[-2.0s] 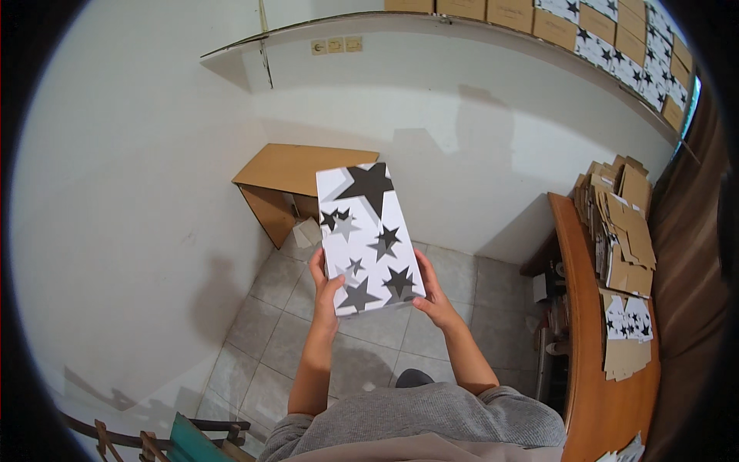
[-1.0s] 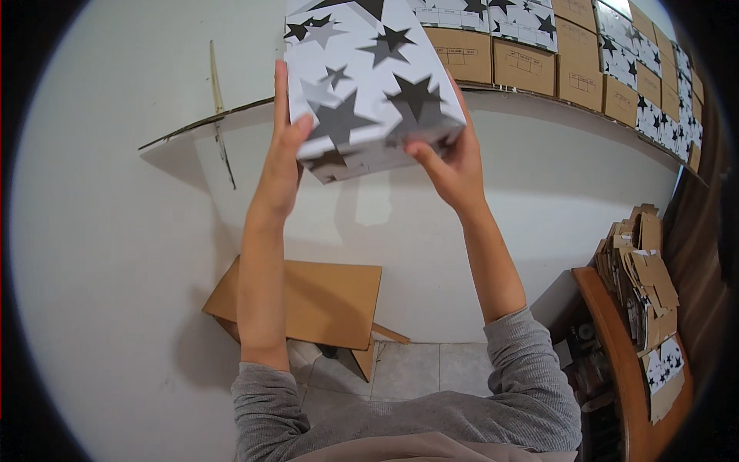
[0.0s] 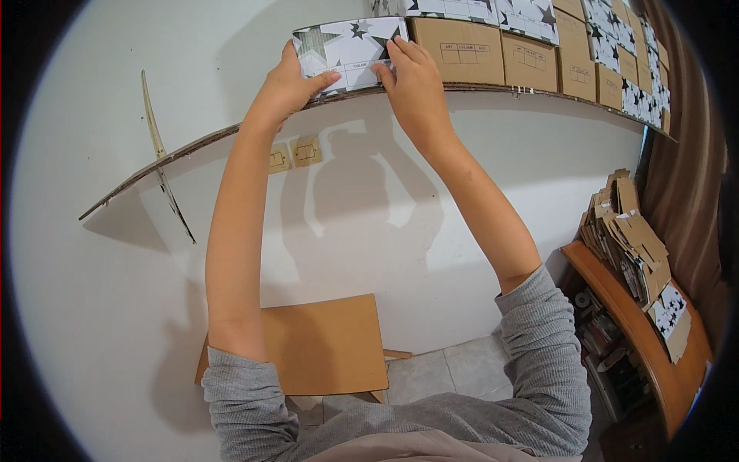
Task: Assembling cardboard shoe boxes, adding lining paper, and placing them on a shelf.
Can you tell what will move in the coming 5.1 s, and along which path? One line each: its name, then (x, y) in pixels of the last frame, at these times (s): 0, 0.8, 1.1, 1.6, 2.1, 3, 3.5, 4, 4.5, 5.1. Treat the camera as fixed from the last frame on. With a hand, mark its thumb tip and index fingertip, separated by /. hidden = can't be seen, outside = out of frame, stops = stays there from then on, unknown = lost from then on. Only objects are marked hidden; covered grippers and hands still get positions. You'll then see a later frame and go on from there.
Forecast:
closed white shoe box with black stars: (350, 55) (309, 27) hidden hidden hidden hidden hidden hidden hidden hidden
foldable star-patterned cardboard shoe box: (667, 311) (667, 311) (667, 311) (667, 311) (667, 311) (671, 311) (688, 301) (703, 319) hidden hidden
left hand: (341, 75)/(304, 47) (473, 352)/(470, 349) (550, 393)/(550, 389) (625, 395)/(626, 392) (644, 355)/(643, 353) (644, 328)/(638, 320) (669, 317)/(668, 315) (687, 339)/(687, 335) (696, 362)/(695, 352) (697, 354)/(693, 342)
right hand: (377, 67)/(392, 43) (510, 357)/(515, 354) (575, 403)/(581, 400) (641, 405)/(645, 403) (661, 367)/(663, 365) (667, 338)/(669, 336) (672, 335)/(679, 338) (686, 345)/(695, 343) unknown

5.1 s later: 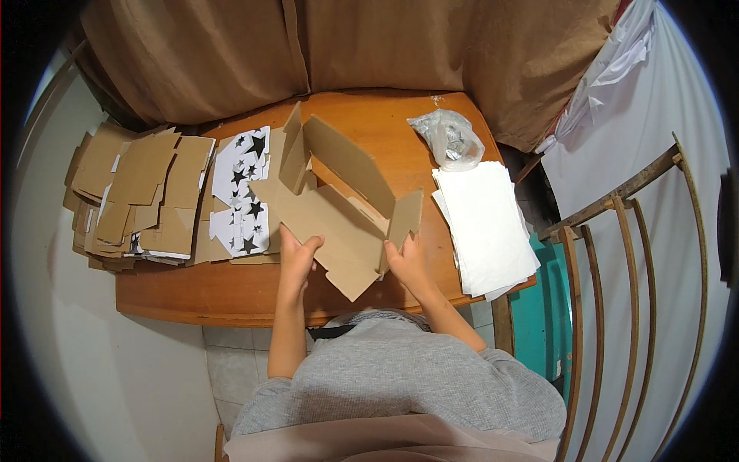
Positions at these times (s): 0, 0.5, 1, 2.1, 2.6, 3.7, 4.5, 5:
foldable star-patterned cardboard shoe box: (341, 206) (350, 212) (356, 216) (366, 223) (359, 221) (367, 225) stops
left hand: (321, 237)/(298, 215) (321, 234)/(315, 213) (327, 228)/(302, 196) (359, 237)/(350, 211) (321, 243)/(312, 211) (366, 252)/(364, 222) (365, 247)/(364, 221) (365, 241)/(367, 229)
right hand: (388, 245)/(398, 215) (388, 258)/(403, 244) (404, 285)/(397, 273) (394, 250)/(391, 237) (406, 241)/(404, 235) (360, 192)/(345, 164) (413, 308)/(391, 279) (394, 264)/(384, 255)

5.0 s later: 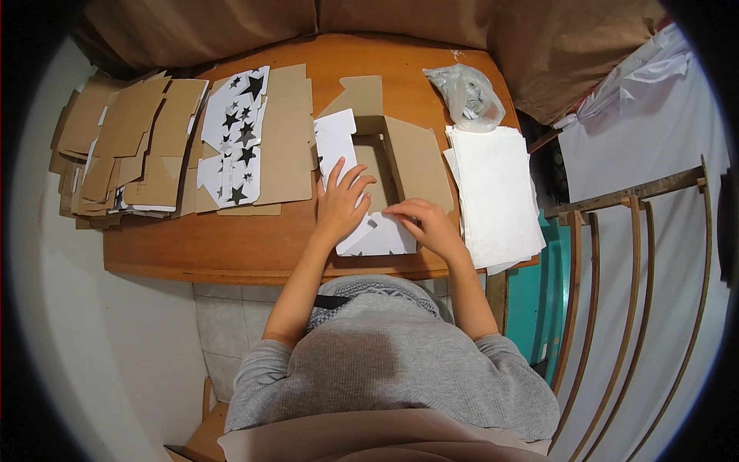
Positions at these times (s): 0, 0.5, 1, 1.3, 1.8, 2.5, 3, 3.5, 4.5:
left hand: (367, 197)/(369, 183) (365, 198)/(366, 178) (374, 201)/(370, 171) (371, 203)/(374, 173) (370, 202)/(366, 167) stops
right hand: (397, 226)/(387, 216) (382, 208)/(374, 201) (381, 203)/(371, 182) (401, 138)/(393, 110) (391, 150)/(372, 140) (394, 154)/(375, 150) (414, 166)/(430, 144) (409, 201)/(415, 159) (380, 218)/(373, 181)

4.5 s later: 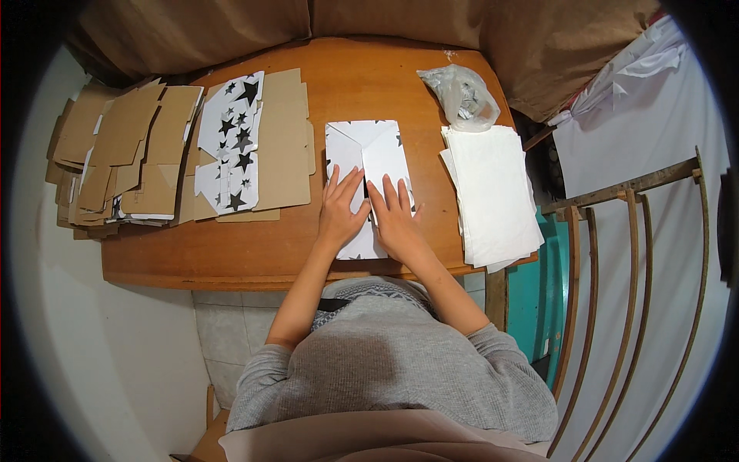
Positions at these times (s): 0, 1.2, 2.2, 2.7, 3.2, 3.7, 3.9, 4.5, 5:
foldable star-patterned cardboard shoe box: (367, 185) (366, 184) (362, 166) (366, 158) (366, 179) (365, 180) (366, 180) (363, 179) (374, 175)
left hand: (363, 200)/(361, 171) (365, 205)/(366, 178) (354, 193)/(313, 163) (271, 186)/(280, 168) (291, 197)/(293, 183) (305, 195)/(300, 183) (304, 191)/(301, 187) (304, 189)/(298, 186) (329, 182)/(311, 164)
right hand: (379, 220)/(372, 184) (372, 222)/(379, 189) (391, 196)/(406, 147) (391, 219)/(367, 210) (443, 188)/(453, 171) (431, 187)/(438, 174) (432, 187)/(439, 176) (433, 188)/(440, 179) (450, 229)/(462, 215)

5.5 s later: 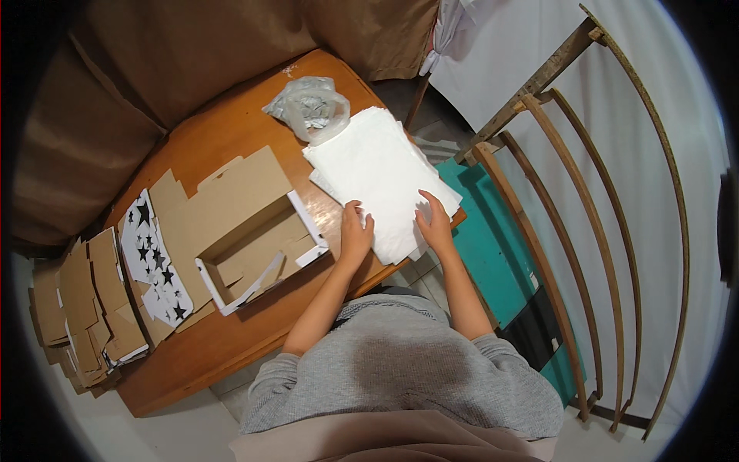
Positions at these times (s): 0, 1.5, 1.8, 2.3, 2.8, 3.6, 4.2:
white lining paper sheet: (381, 182) (353, 190) (287, 225) (249, 223) stops
left hand: (370, 217)/(361, 205) (325, 228)/(305, 219) (253, 250)/(233, 247) (239, 257)/(223, 236) (236, 254)/(226, 233) (246, 234)/(240, 209) (233, 237)/(222, 215)
right hand: (416, 214)/(421, 191) (382, 178)/(377, 176) (314, 189)/(320, 174) (281, 210)/(275, 180) (286, 232)/(277, 197) (290, 228)/(270, 205) (283, 203)/(286, 184)

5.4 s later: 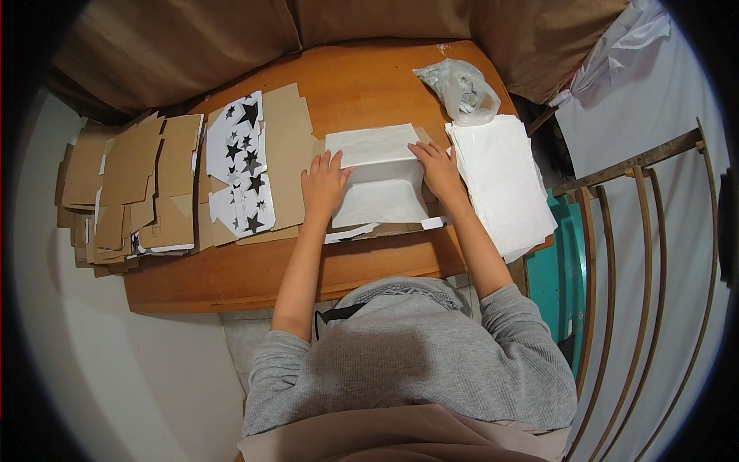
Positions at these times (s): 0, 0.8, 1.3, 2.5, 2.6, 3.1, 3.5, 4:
left hand: (350, 170)/(338, 151) (334, 177)/(340, 154) (335, 175)/(340, 155) (352, 177)/(345, 153) (358, 174)/(350, 150) (347, 172)/(350, 154) (341, 174)/(342, 154) (341, 173)/(342, 155)
right hand: (419, 163)/(412, 146) (396, 178)/(390, 157) (384, 220)/(376, 212) (390, 178)/(384, 147) (387, 176)/(384, 147) (393, 167)/(384, 150) stops

